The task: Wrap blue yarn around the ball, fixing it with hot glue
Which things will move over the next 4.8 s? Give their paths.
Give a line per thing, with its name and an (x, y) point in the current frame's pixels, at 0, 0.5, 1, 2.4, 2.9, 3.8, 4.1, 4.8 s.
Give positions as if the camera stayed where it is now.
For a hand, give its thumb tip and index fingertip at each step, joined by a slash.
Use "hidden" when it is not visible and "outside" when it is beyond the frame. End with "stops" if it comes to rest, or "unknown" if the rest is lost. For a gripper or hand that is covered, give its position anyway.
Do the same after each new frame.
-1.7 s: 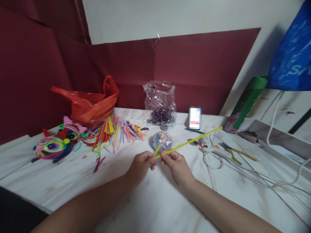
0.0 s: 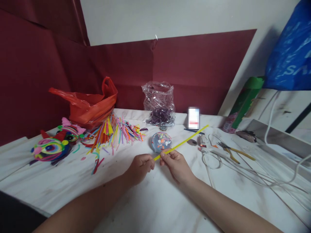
yellow pipe cleaner: (181, 143) (178, 143) (176, 142) (172, 181) (135, 196) (143, 193) (141, 187) (164, 184)
left hand: (154, 161)/(153, 169) (157, 160)/(156, 166) (156, 161)/(155, 165) (153, 154)/(152, 159) (159, 170)/(158, 180) (159, 163)/(156, 166) (155, 155)/(153, 163) (156, 156)/(151, 159)
right hand: (161, 153)/(161, 155) (160, 153)/(160, 157) (158, 156)/(156, 160) unknown

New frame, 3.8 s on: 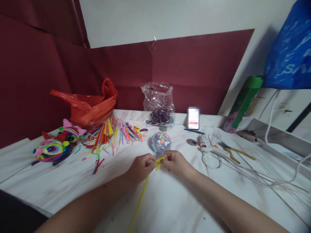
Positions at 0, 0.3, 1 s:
yellow pipe cleaner: (143, 192) (140, 186) (163, 183)
left hand: (158, 163)/(156, 166) (154, 155)/(153, 163) (155, 156)/(151, 159)

